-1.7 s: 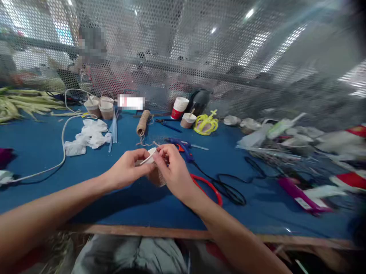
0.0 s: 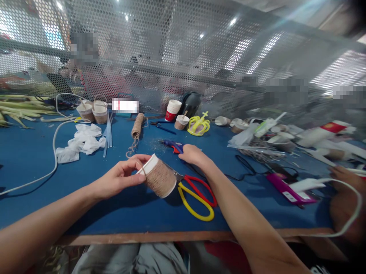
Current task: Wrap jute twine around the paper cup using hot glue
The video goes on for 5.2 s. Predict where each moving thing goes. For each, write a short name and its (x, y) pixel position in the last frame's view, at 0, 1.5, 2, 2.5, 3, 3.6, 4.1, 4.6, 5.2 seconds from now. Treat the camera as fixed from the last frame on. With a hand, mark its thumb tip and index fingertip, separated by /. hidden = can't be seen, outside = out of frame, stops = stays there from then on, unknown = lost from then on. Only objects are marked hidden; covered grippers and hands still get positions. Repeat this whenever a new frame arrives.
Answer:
twine-wrapped paper cup: (159, 177) (145, 165) stops
blue hot glue gun: (176, 148) (172, 164) (172, 166) (172, 166) (175, 163) (175, 163) (176, 163) (174, 165) (176, 162)
left hand: (146, 175)/(139, 180) (143, 164)/(141, 166) (142, 163)/(141, 166) (142, 164)/(141, 166) (143, 164)/(139, 169) stops
right hand: (173, 142)/(172, 139) (168, 171)/(165, 174) (168, 172)/(165, 175) (168, 172)/(165, 174) (171, 169)/(168, 172) (172, 170)/(169, 174) (172, 168)/(170, 174) (170, 171)/(170, 176) (172, 167)/(172, 172)

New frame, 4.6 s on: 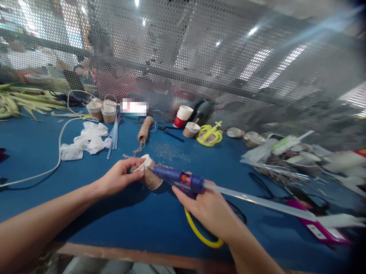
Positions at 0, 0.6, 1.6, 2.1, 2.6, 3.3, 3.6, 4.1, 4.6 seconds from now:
blue hot glue gun: (181, 179) (183, 175) (185, 172) (185, 172) (185, 174) (180, 182) (186, 172) stops
right hand: (176, 184)/(175, 190) (178, 180)/(177, 185) (181, 181)/(176, 184) (180, 181)/(177, 187) (179, 184)/(183, 199) (176, 187)/(174, 190) (179, 182)/(188, 200) (178, 182)/(192, 202) (179, 180)/(191, 199)

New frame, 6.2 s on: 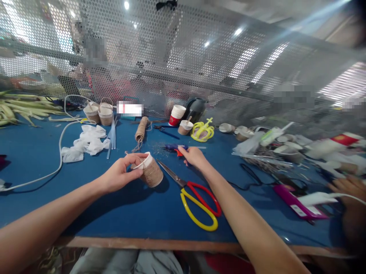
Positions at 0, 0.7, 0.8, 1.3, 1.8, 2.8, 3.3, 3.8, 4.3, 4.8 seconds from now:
twine-wrapped paper cup: (150, 170) (151, 175) (153, 177) (155, 181) (155, 182) (158, 182) (153, 179) (152, 179) (152, 180) (151, 182)
jute twine strand: (137, 148) (147, 149) (153, 150) (158, 155) (159, 157) (159, 154) (156, 154) (153, 156) (153, 157) (150, 159)
left hand: (144, 169)/(139, 172) (146, 173)/(139, 175) (147, 172)/(140, 176) (148, 176)/(148, 178) (148, 176)/(144, 181) (147, 179)/(144, 181) (151, 185)/(149, 177) (149, 180)/(143, 183) (151, 181)/(146, 182) (147, 180)/(145, 183)
right hand: (178, 149)/(179, 148) (147, 153)/(150, 156) (154, 153)/(157, 156) (159, 158)/(161, 161) (161, 160)/(164, 165) (161, 158)/(161, 166) (159, 162)/(159, 166) (156, 165)/(157, 170) (155, 165)/(157, 170) (152, 170)/(154, 173)

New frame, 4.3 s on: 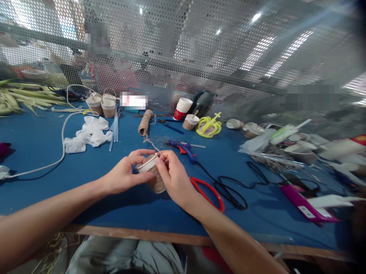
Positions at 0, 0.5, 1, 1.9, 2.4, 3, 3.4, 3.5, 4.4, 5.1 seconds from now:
twine-wrapped paper cup: (154, 174) (154, 176) (160, 210) (157, 171) (155, 170) (153, 166) stops
blue hot glue gun: (182, 147) (182, 147) (182, 147) (181, 146) (191, 138) (185, 162) (182, 167) (184, 165) (182, 168) (189, 163)
jute twine strand: (157, 151) (154, 153) (155, 155) (142, 145) stops
left hand: (154, 175)/(148, 175) (149, 173)/(148, 176) (155, 206)/(148, 207) (152, 169)/(143, 173) (150, 168)/(145, 172) (147, 162)/(143, 167) (147, 164)/(144, 168) (147, 164)/(145, 167) (147, 165)/(147, 166) (149, 165)/(142, 169)
right hand: (158, 159)/(160, 164) (155, 164)/(157, 167) (150, 150)/(151, 152) (182, 143)/(182, 142) (183, 149)/(184, 153) (177, 171)/(182, 181) (178, 173)/(175, 174) (180, 172)/(175, 174) (178, 175)/(175, 176) (183, 171)/(181, 180)

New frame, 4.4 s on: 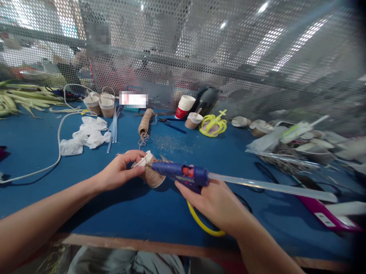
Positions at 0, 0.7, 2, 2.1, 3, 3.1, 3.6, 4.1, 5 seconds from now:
blue hot glue gun: (184, 173) (191, 167) (189, 171) (191, 168) (193, 167) (193, 166) (190, 171) (192, 162) (176, 145)
left hand: (146, 168)/(146, 169) (147, 169)/(140, 173) stops
right hand: (179, 180)/(176, 180) (184, 175)/(183, 185) (184, 179)/(184, 190) (185, 177)/(191, 193) (184, 176)/(201, 196) (184, 175)/(200, 194) (182, 181)/(194, 197) (184, 172)/(203, 195) (177, 143)/(181, 145)

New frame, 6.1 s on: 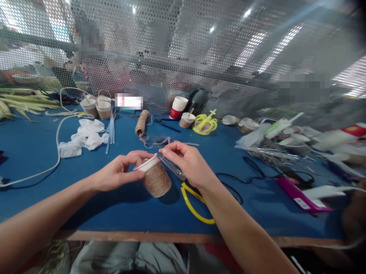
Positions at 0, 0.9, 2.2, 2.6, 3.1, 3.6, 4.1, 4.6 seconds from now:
twine-wrapped paper cup: (155, 177) (157, 176) (154, 173) (152, 175) (153, 175) (149, 174) (149, 175) (158, 192)
jute twine strand: (160, 149) (159, 150) (157, 147) (153, 150) (154, 151) (151, 148) (148, 150) (134, 152)
left hand: (147, 173)/(139, 176) (146, 172)/(138, 177) (150, 185)/(150, 175) (150, 178)/(149, 178) (149, 180)/(151, 176) (149, 174)/(146, 176) (148, 172)/(144, 174) (152, 186)/(144, 185)
right hand: (162, 150)/(163, 153) (161, 150)/(162, 159) (160, 154)/(160, 158) (156, 157)/(157, 163) (157, 157)/(158, 163) (154, 162)/(154, 166) (151, 163)/(151, 166) (127, 148)/(128, 150)

